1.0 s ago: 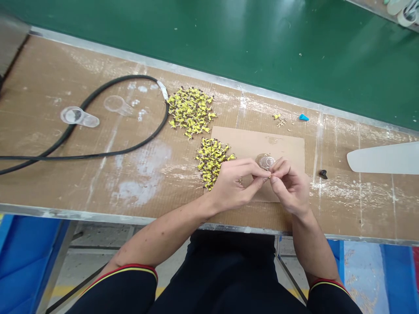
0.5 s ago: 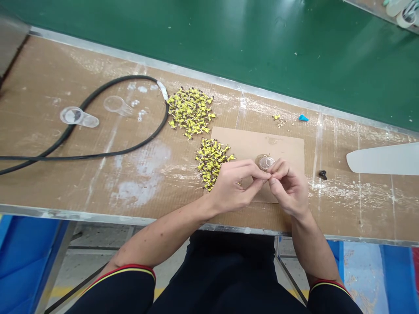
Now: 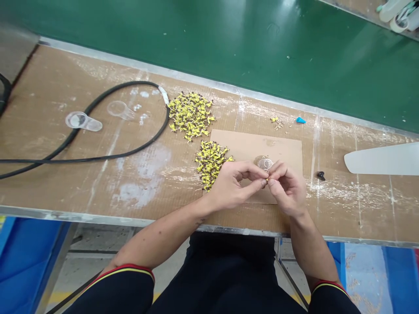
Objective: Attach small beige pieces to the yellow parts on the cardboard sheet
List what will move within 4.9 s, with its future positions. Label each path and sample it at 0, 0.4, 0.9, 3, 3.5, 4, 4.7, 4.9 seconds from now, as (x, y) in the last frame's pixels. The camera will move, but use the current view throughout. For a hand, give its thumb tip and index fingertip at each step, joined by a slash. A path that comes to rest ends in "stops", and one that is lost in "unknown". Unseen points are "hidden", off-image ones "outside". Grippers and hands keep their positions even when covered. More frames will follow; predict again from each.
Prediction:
left hand: (267, 182)/(268, 182) (273, 184)/(265, 178) (186, 114)/(187, 107) (235, 159)/(235, 161) (234, 157)/(235, 159) (236, 145)/(238, 145) (251, 159)/(246, 152) (250, 158)/(242, 150)
right hand: (267, 180)/(271, 186) (273, 177)/(267, 182) (322, 165)/(316, 168) unknown

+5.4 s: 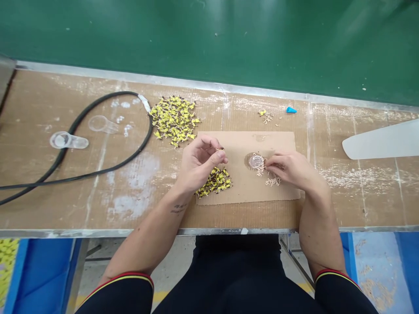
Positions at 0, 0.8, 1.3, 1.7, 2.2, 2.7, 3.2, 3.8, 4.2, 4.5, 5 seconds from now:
small yellow and black part: hidden hidden (239, 170) hidden hidden hidden (217, 147) (231, 155) (244, 164) (249, 173) (248, 172)
tiny beige piece: hidden (273, 165) (270, 171) (249, 179) (245, 182) (266, 161) (259, 163) (264, 161) (264, 169) (252, 174) hidden
left hand: (229, 154)/(218, 151) (241, 166)/(228, 163) (247, 174)/(248, 172) (251, 179)/(250, 182) (246, 182)/(242, 188) (221, 150)/(226, 157) (223, 147)/(220, 140) (235, 158)/(224, 155) (245, 167)/(243, 165) (251, 177)/(249, 177) (248, 174)/(250, 176)
right hand: (267, 166)/(265, 170) (277, 166)/(276, 170) (271, 174)/(274, 172) (252, 182)/(254, 184) (247, 182)/(245, 185) (268, 162)/(266, 167) (264, 162)/(262, 167) (267, 163)/(264, 168) (264, 170)/(265, 175) (254, 173)/(254, 178) (253, 173)/(251, 178)

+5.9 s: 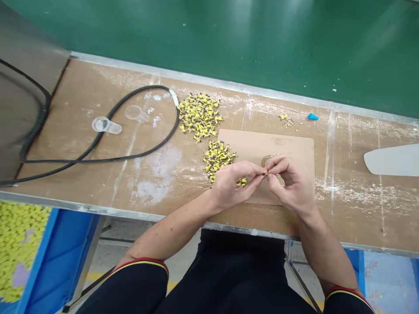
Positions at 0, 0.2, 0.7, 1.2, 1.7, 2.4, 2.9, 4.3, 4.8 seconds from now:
tiny beige piece: hidden hidden hidden hidden hidden (290, 175) (269, 176) (265, 178) (280, 167)
left hand: (266, 178)/(262, 177) (220, 131)/(222, 133) (232, 150)/(234, 145) (238, 161)/(238, 159) (233, 158)/(234, 155) (254, 160)/(250, 163) (269, 180)/(263, 179) (263, 181)/(260, 184) (258, 177)/(256, 161)
right hand: (267, 176)/(270, 179) (292, 169)/(299, 157) (290, 171)/(285, 167) (283, 173)/(281, 176) (294, 168)/(294, 173) (291, 177)/(295, 181) (272, 179)/(267, 182) (264, 181)/(264, 182) (281, 168)/(278, 171)

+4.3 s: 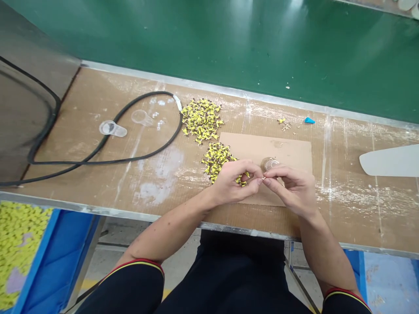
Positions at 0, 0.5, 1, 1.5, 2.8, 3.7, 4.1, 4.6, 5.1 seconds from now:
small yellow and black part: hidden (245, 165) (238, 147) (241, 148) (245, 153) (261, 167) (259, 167) (257, 161) (267, 175)
tiny beige piece: (264, 178) (278, 167) (277, 163) (276, 164) (275, 164) (285, 173) (290, 172) (289, 175) (273, 177)
left hand: (262, 181)/(259, 183) (257, 176)/(255, 162) (243, 149)/(236, 148) (250, 151)/(240, 147) (249, 155)/(246, 151) (267, 174)/(252, 171) (269, 175)/(250, 171) (264, 166)/(258, 165) (270, 178)/(265, 175)
right hand: (263, 181)/(263, 181) (279, 169)/(276, 172) (280, 165)/(276, 167) (280, 165)/(275, 166) (279, 167)/(275, 169) (287, 171)/(286, 175) (293, 171)/(292, 174) (289, 173)/(289, 175) (275, 175)/(273, 177)

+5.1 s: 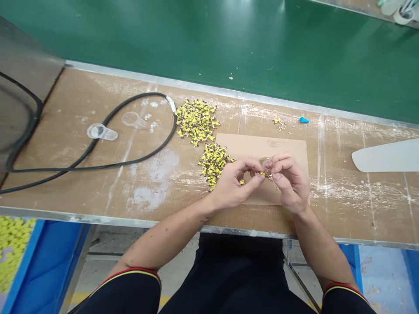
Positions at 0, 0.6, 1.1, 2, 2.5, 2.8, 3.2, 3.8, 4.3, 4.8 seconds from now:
left hand: (268, 177)/(263, 174) (264, 179)/(265, 178) (260, 176)/(264, 181) (263, 180)/(263, 183) (265, 182)/(265, 184) (266, 183)/(268, 181) (266, 180)/(268, 177) (268, 182)/(265, 183) (266, 182)/(263, 183) (268, 183)/(266, 182)
right hand: (272, 174)/(271, 176) (266, 176)/(266, 177) (262, 177)/(264, 178) (266, 178)/(265, 182) (265, 179)/(265, 187) (268, 180)/(265, 181) (267, 177)/(268, 181) (267, 180)/(271, 186) (265, 182)/(269, 186) (269, 182)/(272, 187)

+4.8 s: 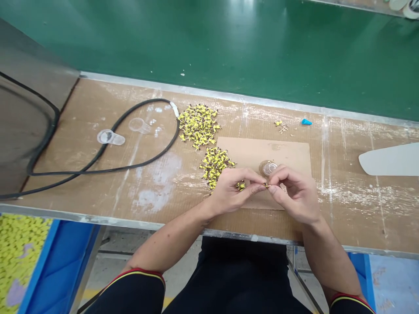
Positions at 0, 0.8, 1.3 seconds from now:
small yellow and black part: (267, 186) (217, 135) hidden
left hand: (267, 188)/(266, 188) (215, 139)/(216, 135) (194, 133)/(198, 128)
right hand: (269, 187)/(272, 192) (297, 178)/(304, 178) (307, 173)/(313, 175)

